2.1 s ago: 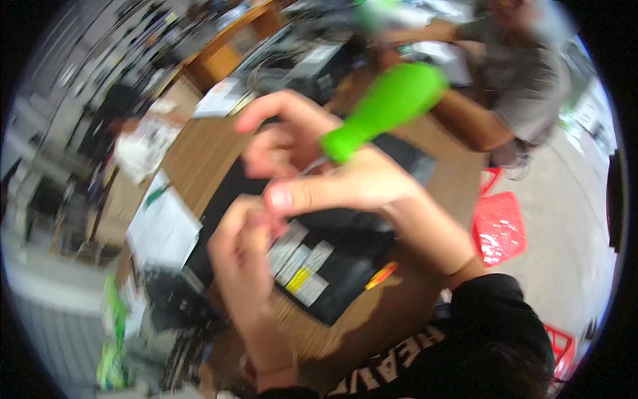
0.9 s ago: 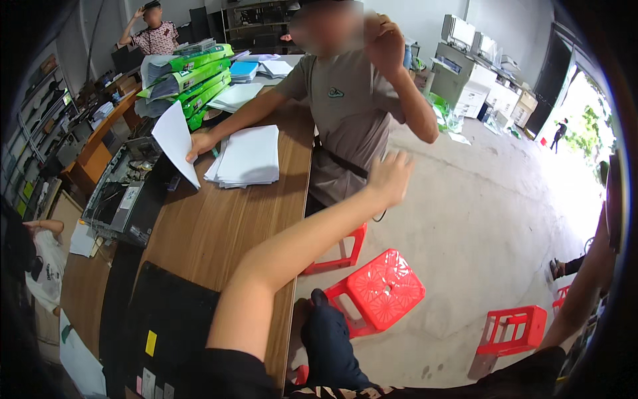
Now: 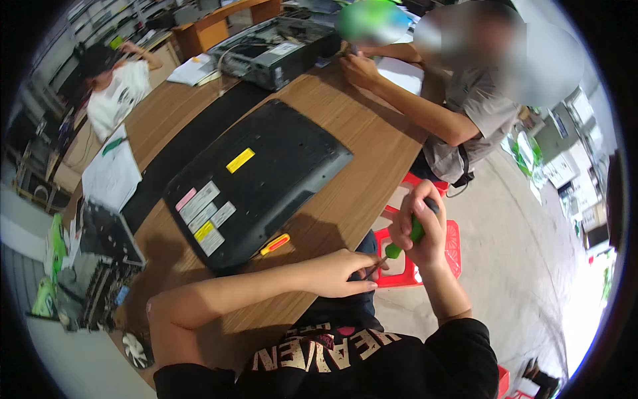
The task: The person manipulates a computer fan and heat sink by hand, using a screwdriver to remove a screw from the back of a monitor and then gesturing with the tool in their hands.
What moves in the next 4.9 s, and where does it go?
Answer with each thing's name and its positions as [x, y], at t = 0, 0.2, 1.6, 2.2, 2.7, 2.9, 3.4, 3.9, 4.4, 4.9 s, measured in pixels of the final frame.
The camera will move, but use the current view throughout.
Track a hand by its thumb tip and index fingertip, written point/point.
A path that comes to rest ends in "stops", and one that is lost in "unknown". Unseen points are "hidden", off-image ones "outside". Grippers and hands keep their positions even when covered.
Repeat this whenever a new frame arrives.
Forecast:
green-handled screwdriver: [407, 237] [357, 230] [265, 150] [271, 141] [267, 145] [268, 141] [269, 149] [271, 135] [269, 140] [252, 161]
left hand: [373, 287]/[385, 268] [341, 272]/[345, 273] [222, 158]/[221, 152] [217, 158]/[216, 148] [239, 187]/[231, 144] stops
right hand: [420, 201]/[415, 201] [360, 210]/[353, 182] [243, 155]/[252, 148] [252, 145]/[255, 154] [242, 154]/[250, 146] [245, 147]/[254, 153] [243, 157]/[252, 161] [252, 143]/[257, 152] [245, 152]/[251, 155] [226, 183]/[227, 176]

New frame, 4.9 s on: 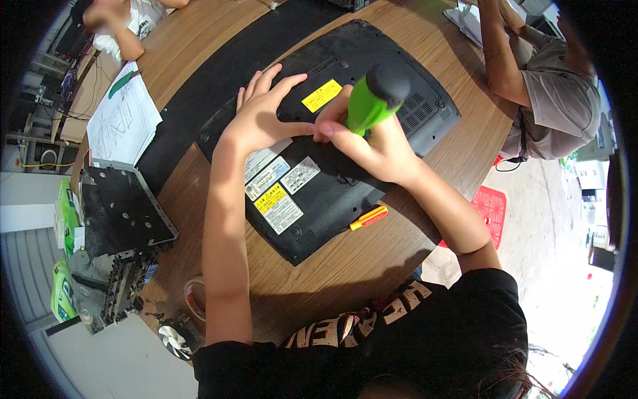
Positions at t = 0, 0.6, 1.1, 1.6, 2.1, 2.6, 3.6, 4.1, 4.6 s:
green-handled screwdriver: [367, 110] [333, 90] [290, 104] [291, 103] [300, 91] [289, 90] [335, 87] [334, 90] [326, 103]
left hand: [308, 135]/[302, 77] [315, 57]/[328, 37] [306, 78]/[281, 61] [315, 81]/[298, 66] [300, 71]/[279, 33] [262, 52]/[258, 20] [296, 58]/[299, 14] [279, 59]/[287, 24] [268, 68]/[290, 35]
right hand: [322, 139]/[320, 126] [317, 141]/[326, 132] [309, 147]/[321, 136] [313, 149]/[317, 136] [317, 150]/[329, 137] [315, 151]/[328, 139] [341, 141]/[343, 157] [341, 154]/[341, 158] [334, 157]/[346, 159]

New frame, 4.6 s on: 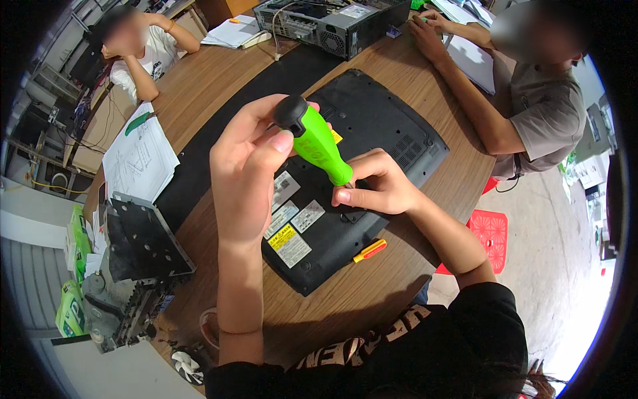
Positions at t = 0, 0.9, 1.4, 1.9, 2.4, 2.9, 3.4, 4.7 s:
green-handled screwdriver: [326, 155] [320, 147] [315, 149] [314, 161] [313, 157] [315, 150] [311, 154] [327, 134]
left hand: [281, 133]/[294, 100] [286, 119]/[293, 85] [272, 117]/[289, 95] [275, 116]/[297, 105] [273, 132]/[293, 104] [274, 121]/[292, 87] [270, 134]/[286, 83] [282, 114]/[298, 94]
right hand: [335, 199]/[346, 200] [332, 185]/[339, 194] [329, 186]/[345, 193] [325, 200]/[355, 198] [325, 191]/[360, 192] [328, 182]/[345, 184] [326, 183]/[340, 185] [344, 152]/[359, 140]

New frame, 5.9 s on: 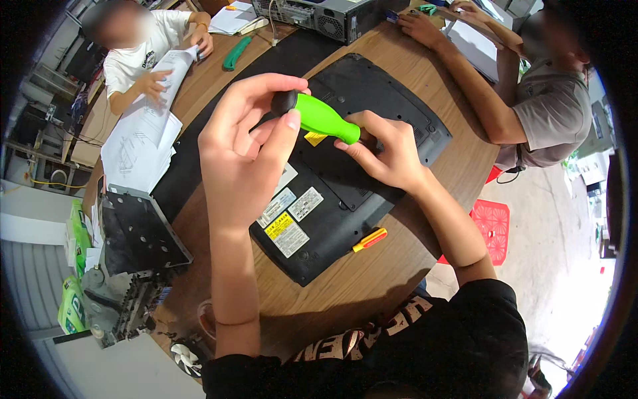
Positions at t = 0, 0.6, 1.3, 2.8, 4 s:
green-handled screwdriver: [331, 123] [332, 138] [337, 124] [344, 146] [154, 170]
left hand: [288, 116]/[289, 81] [302, 126]/[301, 70] [308, 113]/[308, 70] [309, 123]/[319, 91] [92, 150]/[85, 90]
right hand: [340, 145]/[347, 127] [340, 154]/[336, 131] [334, 160]/[323, 150] [353, 189]/[325, 158] [344, 223]/[327, 161]

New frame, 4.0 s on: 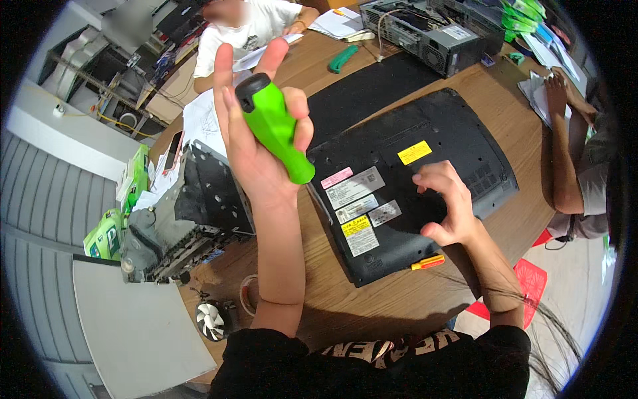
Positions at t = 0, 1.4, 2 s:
green-handled screwdriver: [282, 140] [414, 183] [445, 176]
left hand: [225, 100]/[226, 45] [249, 99]/[346, 41] [278, 89]/[366, 55]
right hand: [417, 238]/[418, 180] [427, 201]/[418, 194] [444, 195]/[438, 189]

